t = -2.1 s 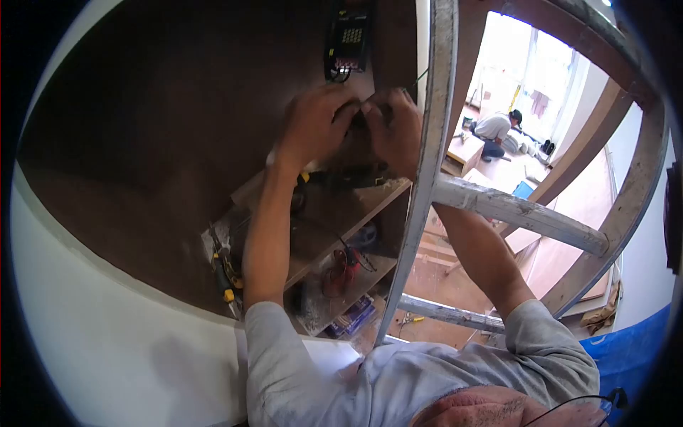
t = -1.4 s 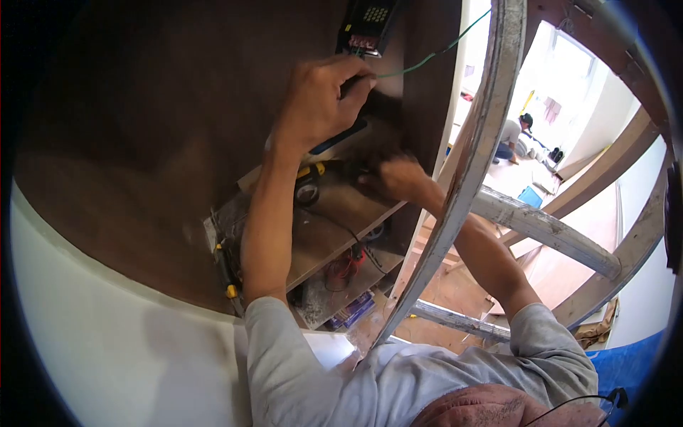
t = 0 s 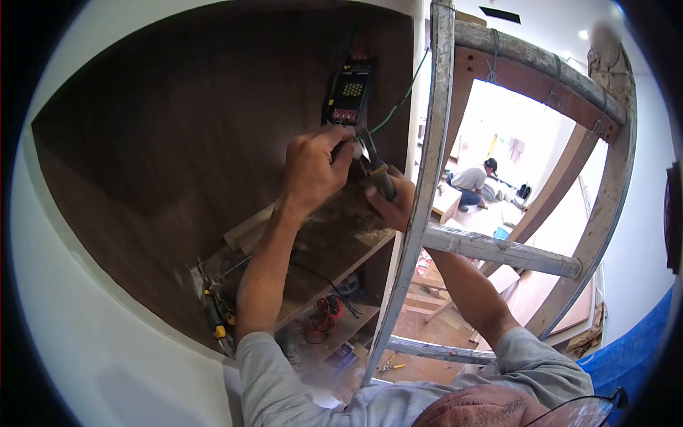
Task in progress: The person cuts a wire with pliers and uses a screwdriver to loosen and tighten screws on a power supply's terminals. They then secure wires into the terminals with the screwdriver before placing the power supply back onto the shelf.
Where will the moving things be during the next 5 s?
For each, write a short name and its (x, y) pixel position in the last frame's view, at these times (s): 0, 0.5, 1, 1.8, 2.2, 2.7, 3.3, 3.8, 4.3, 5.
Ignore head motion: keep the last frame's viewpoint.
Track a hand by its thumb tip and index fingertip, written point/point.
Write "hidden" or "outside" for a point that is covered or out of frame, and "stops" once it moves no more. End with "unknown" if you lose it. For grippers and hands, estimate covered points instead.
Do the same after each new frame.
pliers with dark and yellow handles: (377, 169) (378, 165) (401, 157) (407, 179) (398, 179) (396, 169) (389, 156) (390, 160) (391, 159) (388, 131)
thin green wire: (395, 108) (400, 115) (404, 123) hidden hidden hidden hidden hidden hidden hidden
left hand: (353, 137)/(352, 132) (353, 143)/(356, 135) (363, 147)/(371, 139) (370, 162)/(381, 156) (353, 141)/(367, 132) (368, 145)/(372, 132) (359, 145)/(366, 134) (361, 145)/(368, 135) (361, 144)/(367, 136) (360, 137)/(360, 131)
right hand: (366, 190)/(367, 183) (367, 179)/(374, 173) (379, 169)/(375, 160) (385, 215)/(383, 207) (397, 240)/(396, 226) (386, 198)/(387, 196) (374, 174)/(378, 152) (371, 181)/(373, 164) (371, 179)/(375, 163) (347, 146)/(353, 120)

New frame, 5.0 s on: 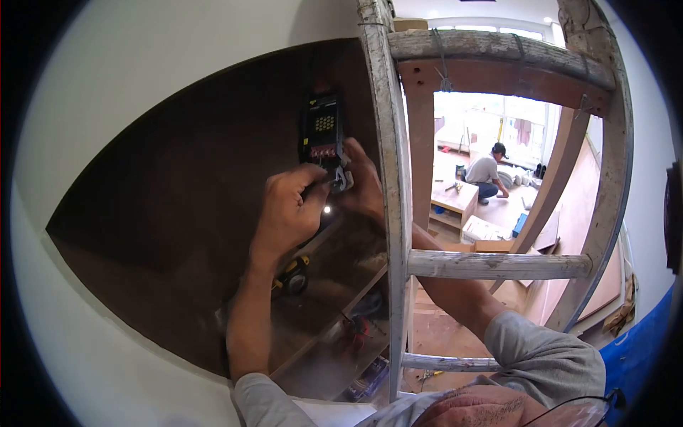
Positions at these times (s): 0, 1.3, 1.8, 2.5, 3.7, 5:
pliers with dark and yellow handles: (344, 176) (351, 212) (342, 184) (346, 218) (343, 224) (342, 196)
left hand: (325, 183)/(325, 176) (322, 191)/(326, 184) (323, 189)/(327, 181) (319, 190)/(320, 185) (319, 194)/(324, 187) (316, 196)/(319, 187)
right hand: (326, 185)/(326, 158) (358, 251)/(346, 232) (337, 193)/(343, 150) (339, 262)/(339, 237) (329, 256)/(331, 255) (347, 232)/(348, 201)

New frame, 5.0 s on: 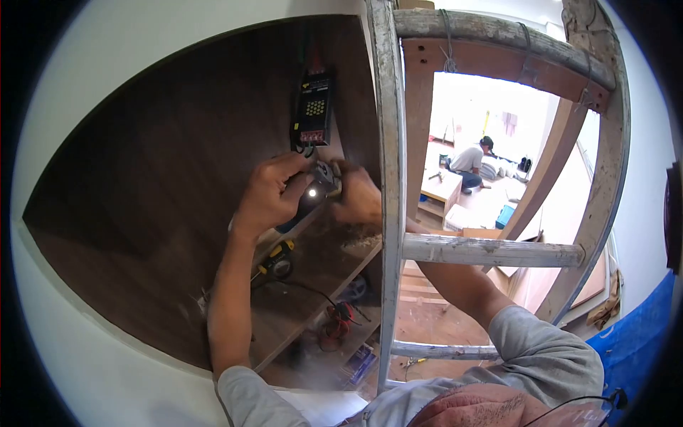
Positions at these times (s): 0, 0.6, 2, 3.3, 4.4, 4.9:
pliers with dark and yellow handles: (331, 178) (359, 182) (322, 217) (317, 161) (342, 190) (347, 189)
left hand: (307, 175)/(311, 166) (355, 197)/(325, 173) (319, 176)/(314, 170) (304, 167)/(308, 160) (330, 174)/(328, 164) (364, 193)/(337, 170)
right hand: (336, 215)/(337, 183) (342, 215)/(337, 197) (342, 230)/(345, 217) (300, 157)/(309, 115) (335, 208)/(339, 197) (352, 217)/(346, 193)

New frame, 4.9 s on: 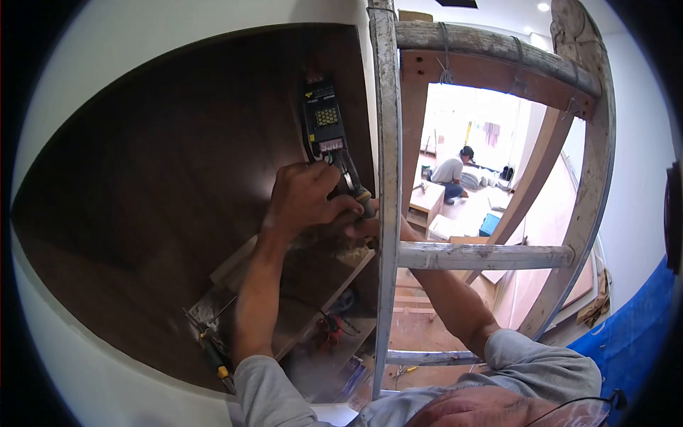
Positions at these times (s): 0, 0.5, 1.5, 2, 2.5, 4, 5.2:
pliers with dark and yellow handles: (361, 195) (350, 221) (307, 238) (317, 253) stops
yellow and black screwdriver: (267, 262) (267, 262) (267, 262) (267, 262) (267, 262) (370, 256) (428, 291)
black power supply: (326, 118) (326, 118) (326, 118) (326, 118) (326, 118) (326, 118) (299, 123)
left hand: (357, 203)/(330, 180) (334, 230)/(317, 153) (305, 194)/(314, 186) (287, 189)/(292, 184) (292, 192)/(297, 187) (294, 164)/(290, 147) (306, 163)/(295, 148)
right hand: (346, 227)/(339, 203) (345, 245)/(343, 237) (312, 254)/(320, 237) (317, 245)/(318, 235) (335, 258)/(343, 248) (401, 228)/(392, 226) (442, 286)/(443, 279)

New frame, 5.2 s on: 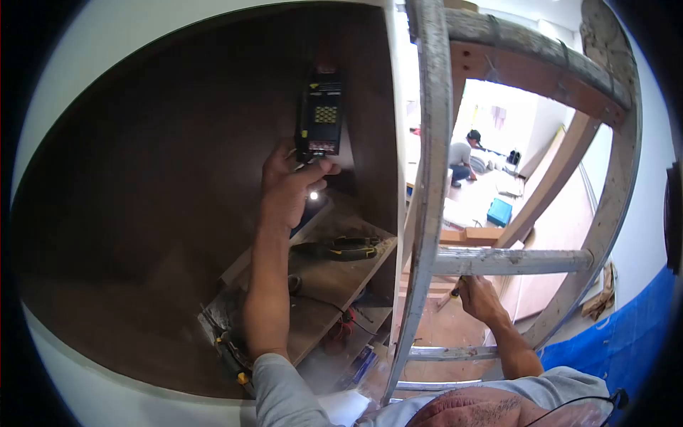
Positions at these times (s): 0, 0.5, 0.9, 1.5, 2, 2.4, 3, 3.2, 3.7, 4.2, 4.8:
yellow and black screwdriver: (455, 292) (447, 296) (486, 324) (594, 249) (492, 188) hidden hidden hidden hidden hidden hidden
black power supply: (324, 115) (319, 118) (326, 115) (319, 115) (301, 117) (312, 118) (293, 153) (301, 145) (282, 140) (281, 141) (283, 151)
left hand: (329, 159)/(315, 141) (323, 160)/(311, 139) (328, 159)/(319, 141) (318, 158)/(309, 140) (299, 158)/(294, 140) (310, 157)/(314, 142) (261, 159)/(281, 150) (261, 168)/(287, 154) (270, 194)/(274, 177) (285, 169)/(287, 159) (284, 175)/(287, 169)
right hand: (462, 281)/(463, 275) (456, 289)/(453, 279) (497, 313)/(482, 304) (504, 184)/(503, 185) (413, 197)/(411, 187) (503, 193)/(494, 181) (317, 125)/(290, 123) (328, 121)/(304, 126) (314, 123)/(272, 122) (314, 117)/(294, 116) (298, 149)/(295, 129)

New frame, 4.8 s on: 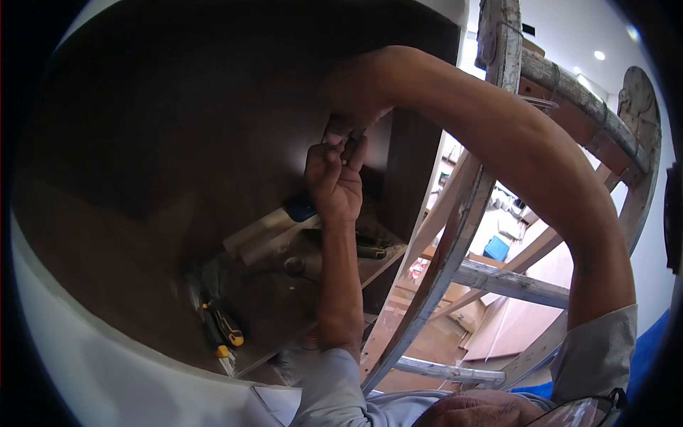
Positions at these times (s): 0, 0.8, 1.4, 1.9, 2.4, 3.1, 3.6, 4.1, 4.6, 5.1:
yellow and black screwdriver: hidden hidden hidden hidden hidden (526, 85) (479, 79) (477, 74) (479, 103) (479, 100)
black power supply: (344, 125) (349, 125) (321, 107) (320, 108) (337, 87) (354, 92) stops
left hand: (331, 151)/(334, 147) (352, 149)/(343, 145) (320, 123)/(308, 123) (312, 122)/(301, 109) (295, 123)/(296, 119) (347, 127)/(325, 87) (354, 128)/(329, 85) stops
right hand: (352, 129)/(351, 110) (369, 119)/(361, 109) (360, 113)/(330, 89) (346, 104)/(337, 92) unknown

